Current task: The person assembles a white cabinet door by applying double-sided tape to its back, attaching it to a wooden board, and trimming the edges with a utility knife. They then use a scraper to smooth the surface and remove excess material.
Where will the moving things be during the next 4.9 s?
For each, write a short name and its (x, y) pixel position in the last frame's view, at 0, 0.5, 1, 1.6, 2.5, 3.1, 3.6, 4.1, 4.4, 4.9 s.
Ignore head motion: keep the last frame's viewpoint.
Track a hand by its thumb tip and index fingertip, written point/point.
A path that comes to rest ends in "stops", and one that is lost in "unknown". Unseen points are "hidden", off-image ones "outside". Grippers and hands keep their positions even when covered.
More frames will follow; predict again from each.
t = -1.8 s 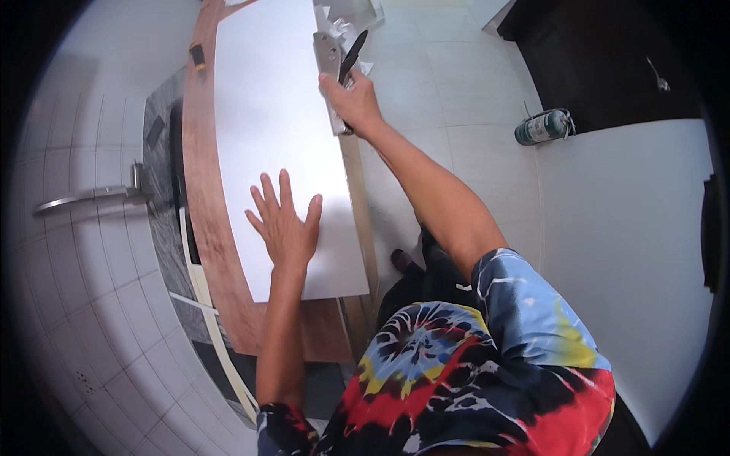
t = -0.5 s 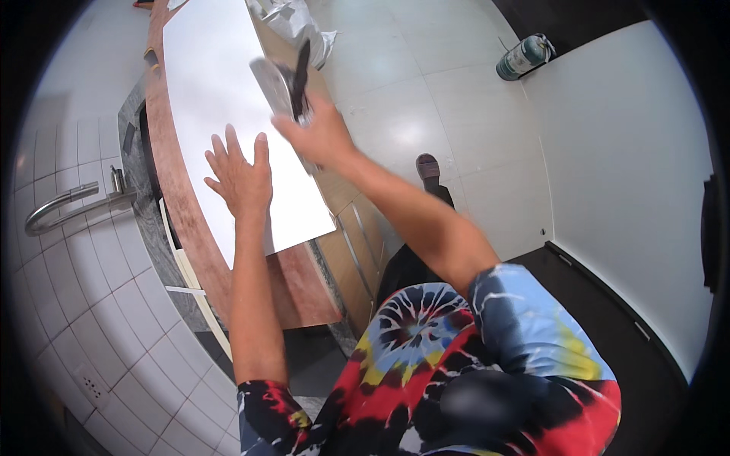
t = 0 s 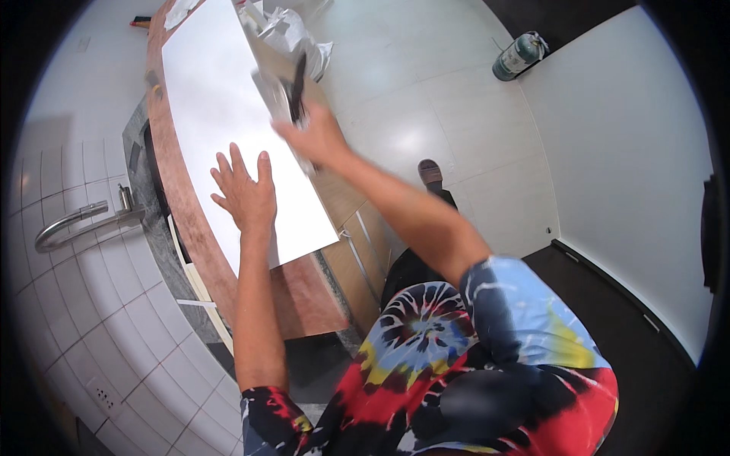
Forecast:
metal hand plane: (284, 105) (346, 222) (275, 99) (273, 85) (433, 165) (425, 122) (423, 126) (421, 172) (435, 191) (437, 182)
right hand: (279, 128)/(293, 109) (335, 240)/(343, 204) (269, 118)/(285, 100) (264, 109)/(280, 92) (434, 173)/(422, 163) (453, 151)/(443, 115) (450, 138)/(444, 136) (453, 145)/(449, 137) (444, 193)/(422, 191) (430, 180)/(437, 193)

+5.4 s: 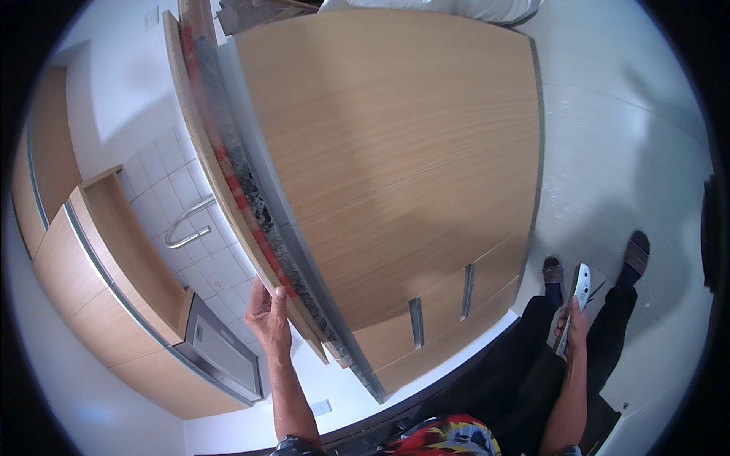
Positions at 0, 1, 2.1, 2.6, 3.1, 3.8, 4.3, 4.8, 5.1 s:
metal hand plane: (576, 306) (584, 410) outside outside (242, 84) (317, 290) (392, 349) (452, 400) (432, 276)
left hand: (279, 289)/(264, 271) (244, 106)/(228, 91) (311, 230)/(280, 192) (306, 226)/(274, 189) (298, 215)/(270, 181) (282, 207)/(266, 175) (297, 240)/(282, 203) (312, 257)/(291, 229) (267, 170)/(245, 147)
right hand: (575, 298)/(567, 307) (593, 404)/(598, 385) outside (206, 1)/outside (236, 89)/(283, 43) (315, 287)/(346, 275) (385, 342)/(412, 336) (440, 380)/(480, 367) (399, 252)/(488, 230)

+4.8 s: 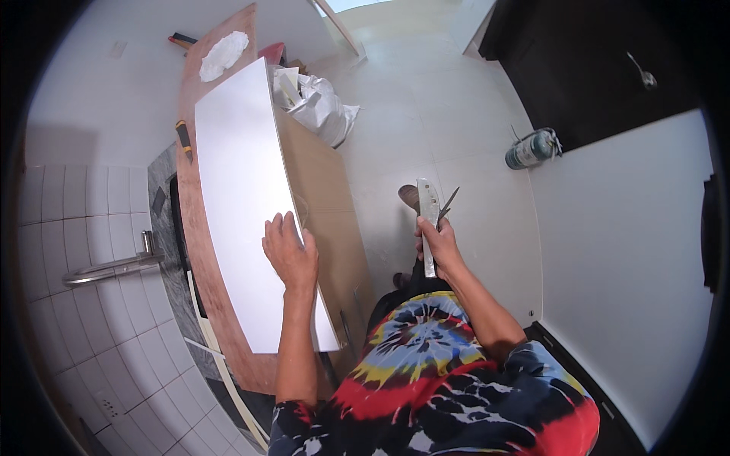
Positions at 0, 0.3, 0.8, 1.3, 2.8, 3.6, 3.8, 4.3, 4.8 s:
metal hand plane: (430, 222) (403, 152) (358, 67) (234, 65) (210, 74) stops
left hand: (303, 234)/(287, 215) (284, 169)/(273, 153) (279, 147)/(277, 142) (359, 195)/(363, 193) (417, 208)/(414, 214) (378, 184)/(366, 188) (379, 215)/(375, 219) (328, 255)/(296, 258) (346, 276)/(321, 272)
right hand: (419, 217)/(424, 221) (391, 151)/(400, 154) (344, 71)/(355, 73) (250, 70)/(249, 55) (371, 88)/(378, 93) (380, 181)/(375, 179) (386, 193)/(376, 193) (284, 174)/(283, 170) (164, 211)/(152, 208)

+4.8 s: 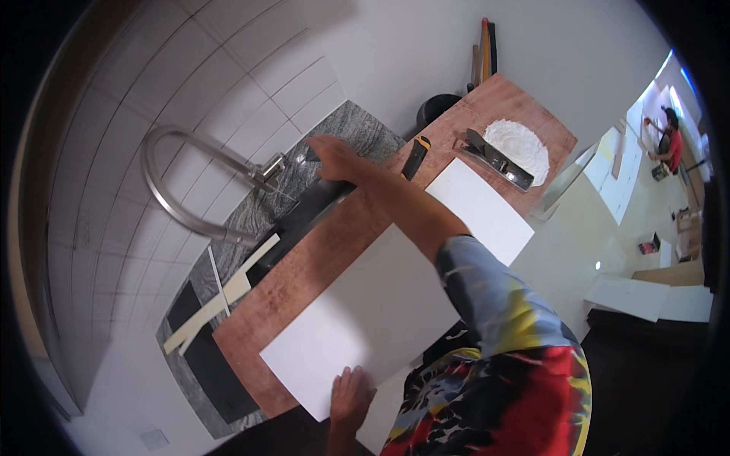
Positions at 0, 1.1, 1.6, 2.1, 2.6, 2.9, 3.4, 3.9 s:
dark gray sanding block: (313, 154) (456, 326) (470, 274) (452, 288) (452, 287) (514, 217) (409, 339) (337, 411)
left hand: (374, 392)/(366, 376) (393, 324)/(379, 289) (383, 339)/(371, 301) (375, 339)/(366, 300) unknown
right hand: (318, 165)/(312, 146) (451, 336)/(464, 326) (455, 277)/(485, 268) (441, 285)/(472, 278) (446, 284)/(476, 275) (499, 220)/(523, 220) (396, 339)/(429, 331) (324, 407)/(357, 402)

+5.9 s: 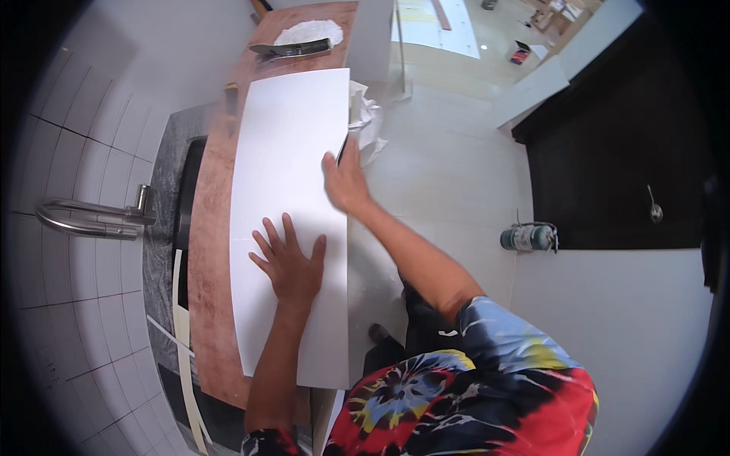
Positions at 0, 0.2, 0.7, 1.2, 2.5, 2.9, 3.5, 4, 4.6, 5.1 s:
white cabinet door panel: (290, 211) (290, 211) (290, 211) (290, 211) (290, 211) (290, 211) (305, 241) (297, 235) (272, 240) (259, 228)
dark gray sanding block: (343, 149) (340, 98) (337, 155) (348, 417) (446, 169) (395, 76) (312, 29) stops
left hand: (318, 241)/(282, 217) (317, 245)/(280, 222) (318, 239)/(280, 219) (308, 228)/(274, 214) (385, 321)/(381, 317) (330, 234)/(342, 214) (345, 243)/(339, 249) (322, 254)/(311, 255) (297, 221)/(276, 217) (330, 157)/(294, 149)
right hand: (327, 155)/(348, 137) (322, 99)/(345, 87) (321, 165)/(345, 141) (355, 423)/(344, 411) (452, 164)/(450, 161) (403, 63)/(399, 61) (322, 88)/(315, 89) (378, 99)/(373, 96) (375, 222)/(380, 218) (408, 253)/(402, 250)

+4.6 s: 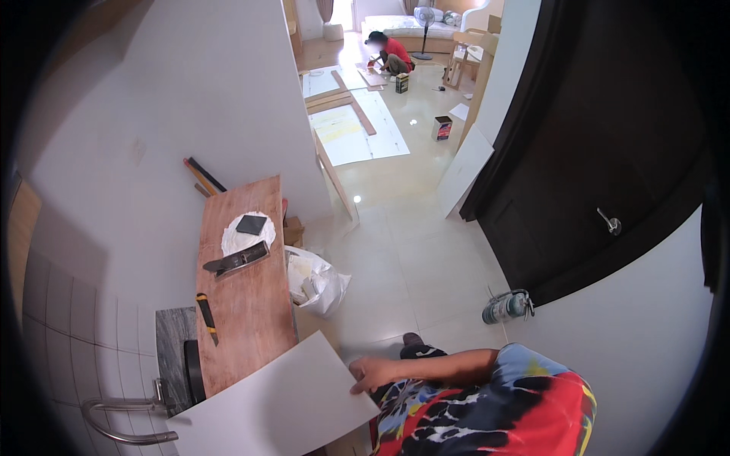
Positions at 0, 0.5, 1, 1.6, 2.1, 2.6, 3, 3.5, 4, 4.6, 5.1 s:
metal hand plane: (238, 260) (238, 260) (238, 260) (238, 260) (238, 260) (238, 260) (238, 260) (238, 260) (224, 273) (388, 349) (437, 337)
white cabinet door panel: (277, 408) (265, 409) hidden hidden hidden hidden (269, 430) (269, 430) (269, 430) (273, 447) (272, 452)
left hand: (294, 409)/(276, 405) (301, 377)/(273, 375) (397, 317)/(380, 313) (371, 250)/(363, 253) (355, 206)/(349, 211) (429, 262)/(420, 268) (440, 294)/(435, 306) (399, 393)/(395, 396) (381, 449)/(379, 438) outside outside
right hand: (352, 391)/(357, 384) (389, 400)/(383, 397) (443, 237)/(443, 238) (433, 196)/(436, 197) (407, 168)/(408, 176) (421, 188)/(420, 194) (408, 227)/(404, 230) (287, 268)/(272, 263) (240, 278)/(228, 261) (372, 345)/(371, 345) (428, 332)/(423, 336)

